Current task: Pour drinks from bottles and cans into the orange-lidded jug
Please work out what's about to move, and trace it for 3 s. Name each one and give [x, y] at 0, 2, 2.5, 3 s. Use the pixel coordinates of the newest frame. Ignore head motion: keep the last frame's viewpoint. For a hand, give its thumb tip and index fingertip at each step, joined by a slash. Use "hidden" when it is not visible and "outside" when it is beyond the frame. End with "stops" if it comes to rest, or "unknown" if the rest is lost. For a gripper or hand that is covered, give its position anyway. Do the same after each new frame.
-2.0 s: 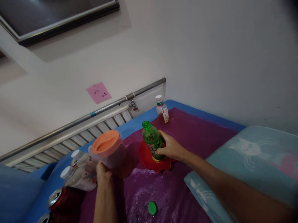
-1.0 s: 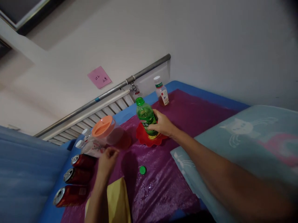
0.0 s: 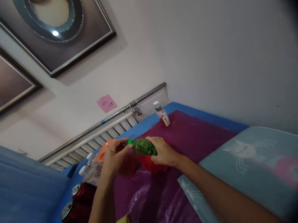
green plastic bottle: [144, 147] [166, 118] stops
green bottle cap: [130, 144] [162, 105] stops
clear bottle with pink patterned label: [92, 176] [92, 176] [95, 177] [112, 187]
white bottle cap: [83, 170] [83, 170] [83, 177] [84, 187]
left hand: [133, 144]/[130, 140] [124, 176]/[125, 173] [88, 164]/[85, 163] [91, 181]/[89, 177]
right hand: [154, 155]/[144, 140] [175, 134]/[172, 135] unknown

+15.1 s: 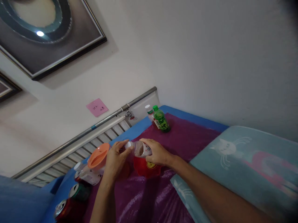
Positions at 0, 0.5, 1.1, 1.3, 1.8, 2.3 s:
clear bottle with pink patterned label: [142, 149] [150, 136] [168, 126] [165, 128] stops
white bottle cap: [129, 146] [142, 125] [164, 114] [162, 116] stops
clear bottle with white and yellow label: [88, 174] [88, 174] [88, 174] [88, 174] [91, 173] [87, 206]
left hand: [132, 146]/[130, 141] [131, 151]/[123, 142] [122, 184]/[119, 173] [94, 187]/[94, 183] [84, 160]/[80, 159] [66, 203]/[60, 202]
right hand: [148, 157]/[138, 140] [152, 142]/[150, 127] [168, 127]/[173, 118] [164, 125]/[174, 112] [149, 137]/[147, 128] [135, 167]/[131, 152]

